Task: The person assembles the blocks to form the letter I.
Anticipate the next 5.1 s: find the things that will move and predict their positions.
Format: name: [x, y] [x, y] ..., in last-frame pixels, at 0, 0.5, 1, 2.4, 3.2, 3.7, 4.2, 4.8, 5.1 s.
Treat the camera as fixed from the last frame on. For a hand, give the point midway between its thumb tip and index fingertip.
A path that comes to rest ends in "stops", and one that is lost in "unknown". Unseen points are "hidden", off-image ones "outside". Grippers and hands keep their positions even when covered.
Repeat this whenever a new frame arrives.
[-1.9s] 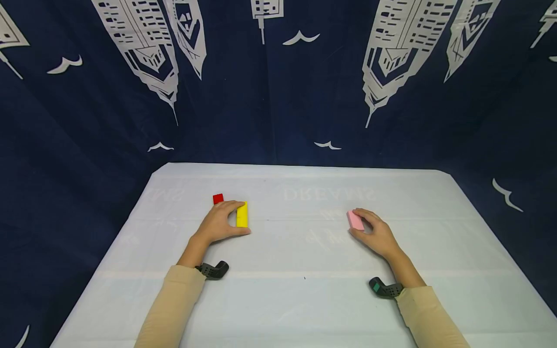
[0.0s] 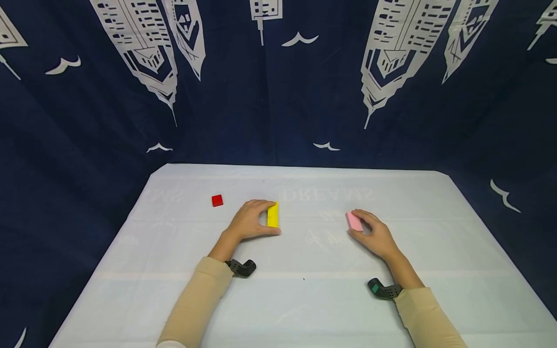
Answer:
yellow triangular block: [273, 215] [284, 215] [290, 214] [301, 215] stops
left hand: [284, 217] [294, 216] [300, 216] [311, 216] [307, 209] unknown

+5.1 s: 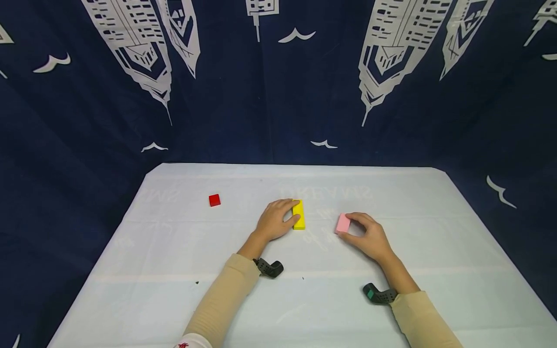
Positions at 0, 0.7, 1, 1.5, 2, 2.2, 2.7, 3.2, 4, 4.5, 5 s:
pink rectangular block: [343, 223] [331, 229] [326, 231] [318, 236] [309, 239] [306, 241] [302, 243] [301, 242] stops
right hand: [349, 225] [337, 231] [332, 233] [324, 238] [314, 242] [311, 242] [307, 244] stops

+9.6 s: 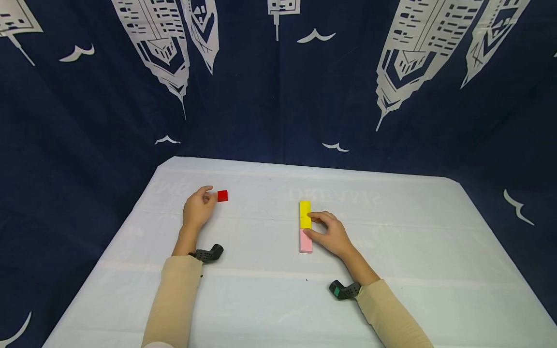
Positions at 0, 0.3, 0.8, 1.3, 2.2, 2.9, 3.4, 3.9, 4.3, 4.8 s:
small red cube: [223, 195] [223, 195] [222, 195] [223, 196] [235, 193] [267, 189] [287, 190] [295, 191] [300, 193] [307, 193]
left hand: [221, 190] [224, 191] [229, 194] [229, 196] [241, 193] [273, 189] [293, 189] [302, 191] [308, 192] [314, 192]

